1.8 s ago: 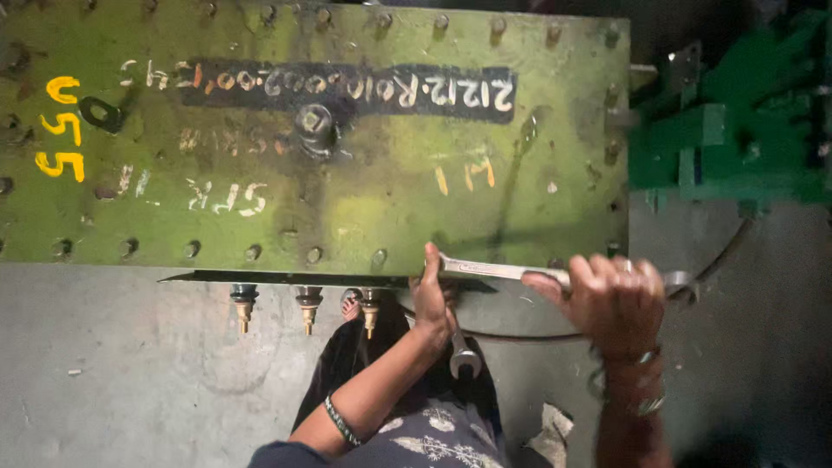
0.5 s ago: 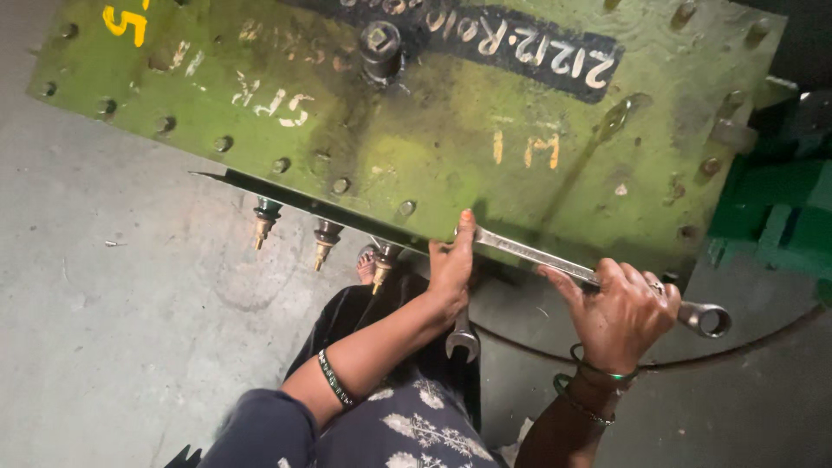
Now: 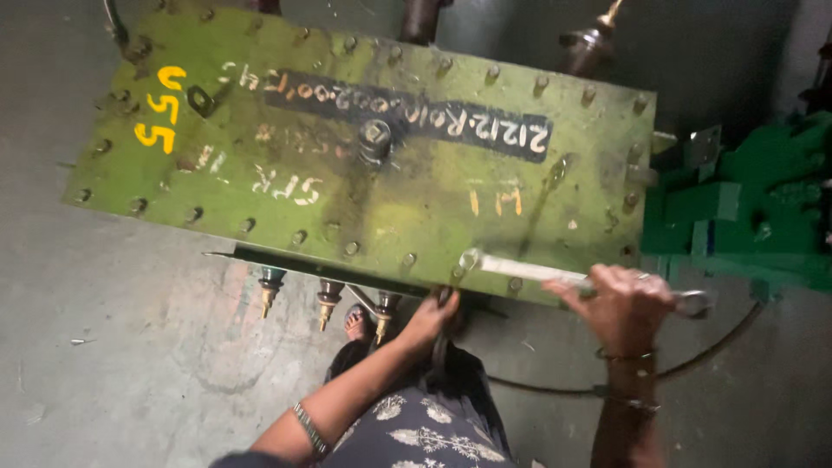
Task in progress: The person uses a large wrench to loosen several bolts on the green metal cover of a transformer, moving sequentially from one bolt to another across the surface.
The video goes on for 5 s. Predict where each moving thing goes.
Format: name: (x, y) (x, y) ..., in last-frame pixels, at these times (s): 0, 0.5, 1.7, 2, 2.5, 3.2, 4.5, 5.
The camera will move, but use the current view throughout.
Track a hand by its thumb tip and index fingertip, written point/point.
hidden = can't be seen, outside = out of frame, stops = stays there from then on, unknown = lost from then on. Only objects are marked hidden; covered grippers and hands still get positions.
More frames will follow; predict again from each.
long silver ring wrench: (585, 282) outside outside outside outside (734, 128) (501, 292) (508, 269)
silver open-end wrench: (442, 335) (404, 301) (555, 257) (603, 285) (611, 325) (450, 286) (412, 286) (438, 303)
left hand: (453, 297)/(456, 309) (433, 306)/(431, 291) (597, 260)/(603, 237) (635, 341)/(655, 286) (638, 382)/(674, 305) (468, 282)/(474, 258) (415, 282)/(427, 275) (445, 281)/(455, 272)
right hand: (549, 282)/(599, 285) outside outside outside outside (790, 158)/(710, 188) (474, 269)/(494, 294) (484, 259)/(502, 266)

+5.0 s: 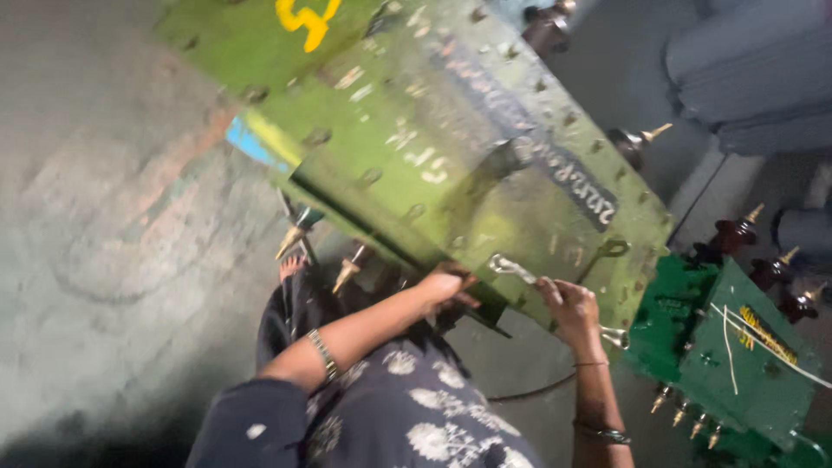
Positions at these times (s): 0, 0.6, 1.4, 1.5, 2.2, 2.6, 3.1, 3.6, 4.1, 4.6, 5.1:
long silver ring wrench: (556, 296) (559, 291) (557, 291) (554, 300) (533, 325) (559, 327) (580, 267) (565, 292) (543, 309) (566, 300) (562, 244)
silver open-end wrench: (449, 296) (447, 304) (440, 315) (439, 312) (461, 304) (461, 311) (462, 323) (445, 332) (432, 304) (426, 307) (444, 303)
left hand: (467, 280)/(471, 273) (475, 274)/(490, 267) (457, 277)/(454, 274) (457, 275)/(459, 272) (500, 235)/(490, 233) (481, 239)/(489, 262) (493, 263)/(486, 270) (487, 254)/(476, 263) (481, 218)/(463, 225) (449, 227)/(447, 246) (470, 224)/(443, 244)
right hand: (542, 282)/(545, 290) (545, 277)/(550, 289) (526, 281)/(531, 281) (524, 285)/(528, 285) (524, 284)/(520, 306) (536, 295)/(542, 319) (545, 262)/(562, 273) (546, 296)/(565, 302) (529, 309)/(551, 328) (567, 294)/(581, 323) (551, 239)/(573, 255)

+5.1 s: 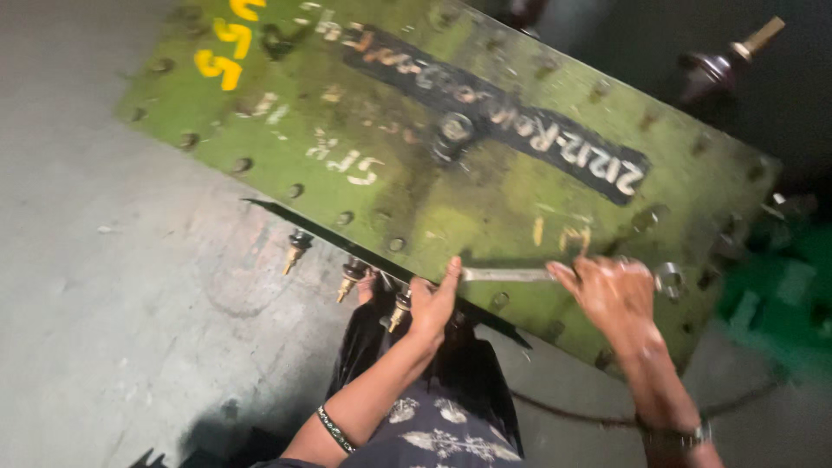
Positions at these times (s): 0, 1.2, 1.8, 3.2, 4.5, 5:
long silver ring wrench: (567, 274) (557, 284) (565, 254) (528, 294) (371, 249) (482, 181)
silver open-end wrench: (435, 344) (438, 282) (419, 323) (417, 275) (346, 227) (337, 225)
left hand: (456, 260)/(440, 282) (480, 180)/(458, 191) (444, 247)/(434, 257) (464, 198)/(450, 208) (363, 194)/(377, 196) (373, 162)/(381, 187)
right hand: (548, 270)/(586, 287) (534, 286)/(561, 310) (535, 255)/(578, 267) (498, 283)/(526, 317) (358, 263)/(374, 281) (467, 165)/(498, 192)

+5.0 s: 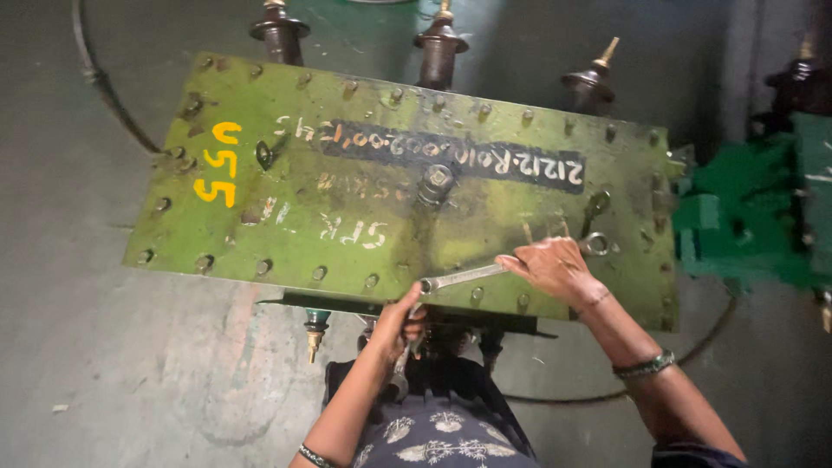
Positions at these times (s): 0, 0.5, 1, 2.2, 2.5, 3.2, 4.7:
long silver ring wrench: (515, 264) (526, 299) (497, 346) (482, 329) (500, 344) (512, 290) (500, 291)
silver open-end wrench: (407, 347) (418, 359) (420, 345) (440, 321) (429, 347) (416, 343) (403, 349)
left hand: (413, 281)/(426, 297) (429, 278)/(417, 274) (420, 264)/(428, 281) (440, 240)/(435, 236) (422, 276)/(427, 280) (425, 263)/(416, 260) (411, 268)/(406, 265)
right hand: (500, 258)/(530, 266) (504, 297)/(527, 310) (485, 325)/(503, 356) (463, 321)/(486, 339) (494, 329)/(509, 359) (488, 294)/(518, 302) (483, 289)/(512, 311)

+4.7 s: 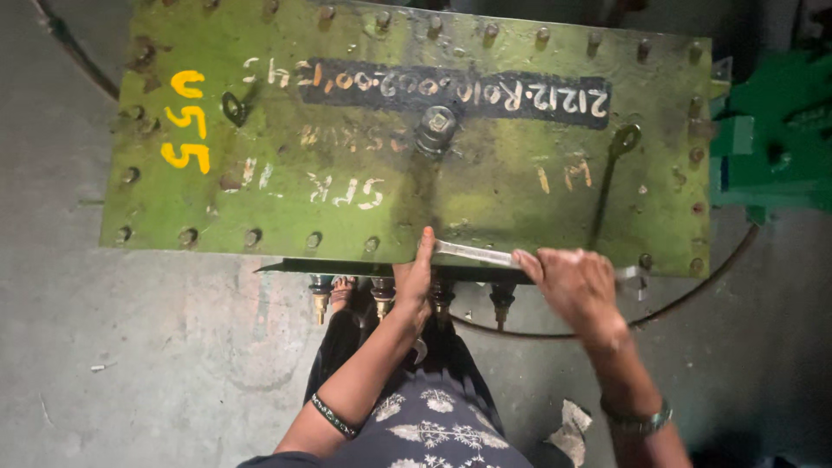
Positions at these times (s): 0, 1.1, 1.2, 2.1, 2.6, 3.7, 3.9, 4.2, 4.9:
long silver ring wrench: (536, 263) (509, 306) (514, 312) (454, 360) (401, 364) (406, 197) (391, 162) (363, 273) (399, 162)
silver open-end wrench: (419, 325) (415, 304) (421, 308) (377, 323) (394, 341) (299, 291) (304, 281) (311, 278) (313, 283)
left hand: (427, 233)/(419, 225) (439, 210)/(436, 205) (439, 211)/(442, 223) (405, 229)/(403, 250) (412, 248)/(424, 274) (301, 251)/(305, 236) (303, 240)/(305, 234) (306, 240)/(318, 234) (334, 213)/(337, 234)
right hand: (515, 260)/(549, 286) (503, 316)/(543, 345) (509, 320)/(544, 348) (469, 392)/(484, 419) (382, 413)/(372, 420) (402, 194)/(454, 202) (385, 172)/(429, 166) (366, 266)/(361, 269) (363, 182)/(406, 176)

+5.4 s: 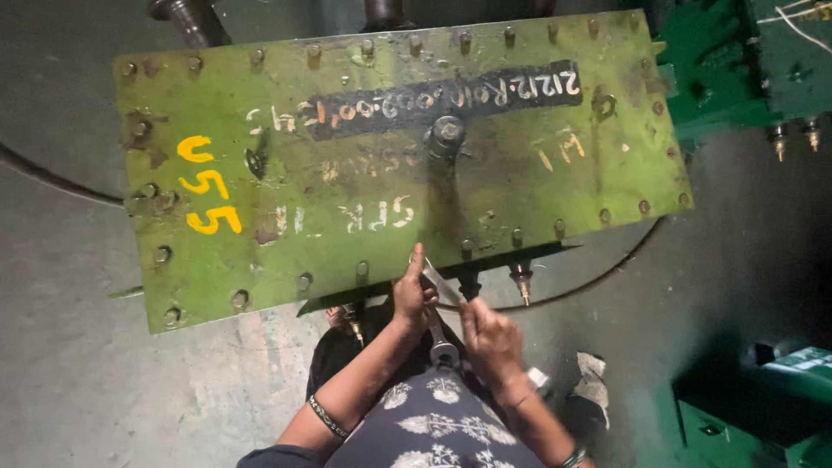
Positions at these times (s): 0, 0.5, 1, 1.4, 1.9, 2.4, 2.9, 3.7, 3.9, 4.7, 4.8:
long silver ring wrench: (474, 319) (486, 188) (486, 197) (508, 269) (481, 186) (488, 290) hidden hidden hidden (572, 54) (578, 60)
silver open-end wrench: (435, 325) (422, 320) (430, 321) (435, 320) (434, 320) (449, 323) hidden hidden hidden (553, 228) (549, 238)
left hand: (417, 251)/(422, 271) (397, 258)/(415, 266) (404, 259)/(404, 255) (399, 267)/(415, 278) (410, 255)/(409, 252) (427, 252)/(426, 245) (450, 213)/(446, 207) (356, 255)/(359, 245) (398, 214)/(397, 206) (530, 161)/(518, 155) (537, 162)/(507, 161)
right hand: (462, 301)/(473, 318) (444, 214)/(481, 207) (443, 223)/(472, 215) (484, 259)/(501, 280) (444, 216)/(478, 206) (486, 287)/(493, 297) (407, 152)/(436, 140) (409, 116)/(432, 91) (437, 115)/(458, 89) (542, 91)/(566, 69) (544, 96)/(571, 76)

